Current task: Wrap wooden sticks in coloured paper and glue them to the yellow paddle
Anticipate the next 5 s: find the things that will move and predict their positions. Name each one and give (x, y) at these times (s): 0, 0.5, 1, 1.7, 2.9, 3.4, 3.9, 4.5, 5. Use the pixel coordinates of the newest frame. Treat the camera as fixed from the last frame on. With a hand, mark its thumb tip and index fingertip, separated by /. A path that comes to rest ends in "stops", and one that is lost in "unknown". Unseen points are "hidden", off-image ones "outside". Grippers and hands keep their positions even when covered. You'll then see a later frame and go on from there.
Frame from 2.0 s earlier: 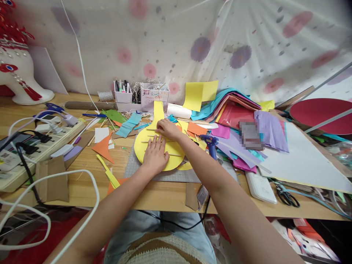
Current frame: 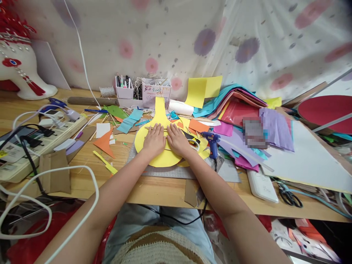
yellow paddle cutout: (159, 141) (159, 141) (159, 141) (159, 141) (159, 141) (159, 141) (159, 141) (161, 141) (131, 137)
bunch of wooden sticks: (166, 138) (166, 138) (168, 140) (167, 138) (168, 138) (165, 135) (168, 134) (153, 118) (148, 115)
left hand: (164, 137)/(162, 126) (167, 139)/(163, 128) (168, 141)/(166, 130) (166, 141)/(165, 130) (169, 141)/(165, 128) (163, 134)/(161, 124) (165, 138)/(163, 134) (151, 124)/(147, 125) (147, 117)/(147, 120)
right hand: (167, 136)/(167, 127) (169, 136)/(166, 131) (171, 136)/(167, 130) (171, 134)/(169, 126) (175, 132)/(172, 128) (167, 144)/(167, 129) (171, 136)/(171, 129) (175, 131)/(179, 126) (155, 131)/(157, 127)

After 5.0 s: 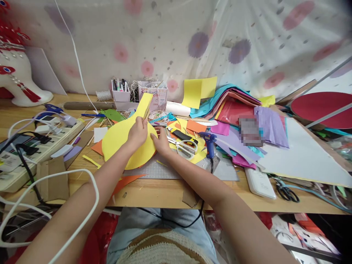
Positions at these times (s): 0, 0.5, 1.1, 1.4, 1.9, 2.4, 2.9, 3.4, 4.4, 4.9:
yellow paddle cutout: (130, 141) (130, 143) (110, 146) stops
bunch of wooden sticks: (146, 118) (151, 124) (159, 126) (160, 131) (158, 131) (153, 138) (153, 137) (158, 132) stops
magenta paper piece: (220, 128) (220, 128) (220, 128) (220, 128) (220, 128) (220, 128) (220, 128) hidden (222, 128) (210, 103)
left hand: (145, 120)/(144, 123) (154, 127)/(153, 129) (159, 131)/(158, 132) (158, 137)/(156, 135) (157, 134)/(155, 133) (153, 129)/(152, 133) (156, 127)/(157, 130) (155, 126)/(156, 131) (149, 128)/(150, 126) (154, 125)/(152, 123)
right hand: (153, 133)/(155, 129) (168, 131)/(166, 129) (174, 141)/(171, 135) (175, 141)/(172, 137) (175, 139)/(173, 141) (174, 137)/(178, 143) (174, 130)/(177, 139) (196, 136)/(196, 136) (223, 135)/(223, 134) (224, 86)/(216, 93)

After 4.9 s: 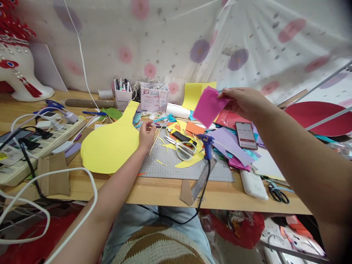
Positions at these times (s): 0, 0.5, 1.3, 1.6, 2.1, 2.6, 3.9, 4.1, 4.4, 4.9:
magenta paper piece: (210, 106) (163, 137) (162, 146) (164, 147) (168, 142) (165, 146) (164, 144) (161, 145) stops
left hand: (155, 125)/(153, 123) (162, 131)/(158, 128) (158, 140)/(157, 138) (161, 140)/(157, 138) (154, 133)/(156, 132) (157, 138)/(154, 137) unknown
right hand: (223, 92)/(216, 98) (170, 124)/(171, 119) (174, 138)/(173, 140) (175, 138)/(174, 139) (187, 133)/(184, 133) (181, 138)/(181, 138) (176, 139)/(176, 139) (171, 142)/(170, 141) (170, 143)/(169, 141) (168, 143)/(169, 138)

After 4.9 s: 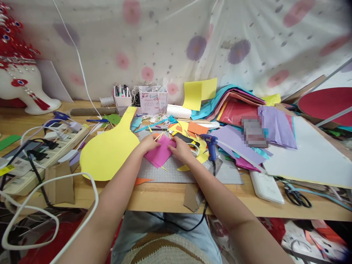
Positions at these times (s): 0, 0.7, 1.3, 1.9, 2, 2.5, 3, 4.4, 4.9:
single wooden stick: (150, 131) (145, 134) (141, 137) (127, 135) (127, 135) (150, 138) (158, 138) (166, 144) (167, 143)
magenta paper piece: (160, 151) (162, 132) (156, 119) (158, 124) stops
light blue paper strip: (136, 122) (136, 122) (136, 122) (137, 123) (137, 123) (164, 143) (166, 158) stops
right hand: (169, 145)/(170, 140) (173, 127)/(172, 127) (166, 118)/(166, 115) (141, 129)/(137, 128) (143, 126)/(140, 126) (167, 140)/(170, 138) (167, 156)/(166, 142) (173, 136)/(177, 132) (172, 136)/(176, 137)

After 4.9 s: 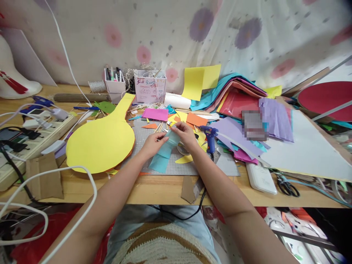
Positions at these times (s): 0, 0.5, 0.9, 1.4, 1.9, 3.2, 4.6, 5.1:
single wooden stick: (165, 135) (164, 134) (161, 134) (157, 132) (170, 128) (167, 133) (146, 120) (159, 132)
light blue paper strip: (165, 151) (166, 145) (167, 141) (164, 141) (165, 139) (161, 147) (162, 143) (161, 145)
left hand: (169, 138)/(171, 135) (168, 140)/(169, 138) (164, 139)/(160, 144) (159, 136)/(156, 137) (171, 133)/(172, 131) (165, 136)/(166, 135) (147, 121)/(151, 122) (159, 125)/(159, 128)
right hand: (171, 128)/(174, 129) (183, 120)/(186, 123) (186, 120)/(190, 121) (185, 121)/(190, 121) (180, 122)/(185, 121) (175, 129)/(174, 130) (175, 130)/(177, 124) (206, 140)/(213, 143)

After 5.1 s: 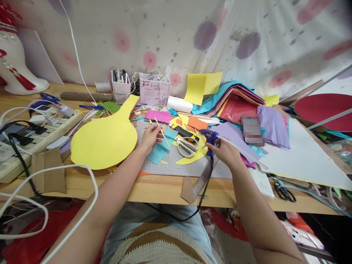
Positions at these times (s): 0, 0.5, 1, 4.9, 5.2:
single wooden stick: (162, 133) (158, 135) (158, 137) stops
blue hot glue gun: (211, 136) (219, 128) (187, 126) hidden (179, 133)
right hand: (206, 142)/(213, 146) (212, 132)/(208, 135) (182, 127)/(182, 135) unknown

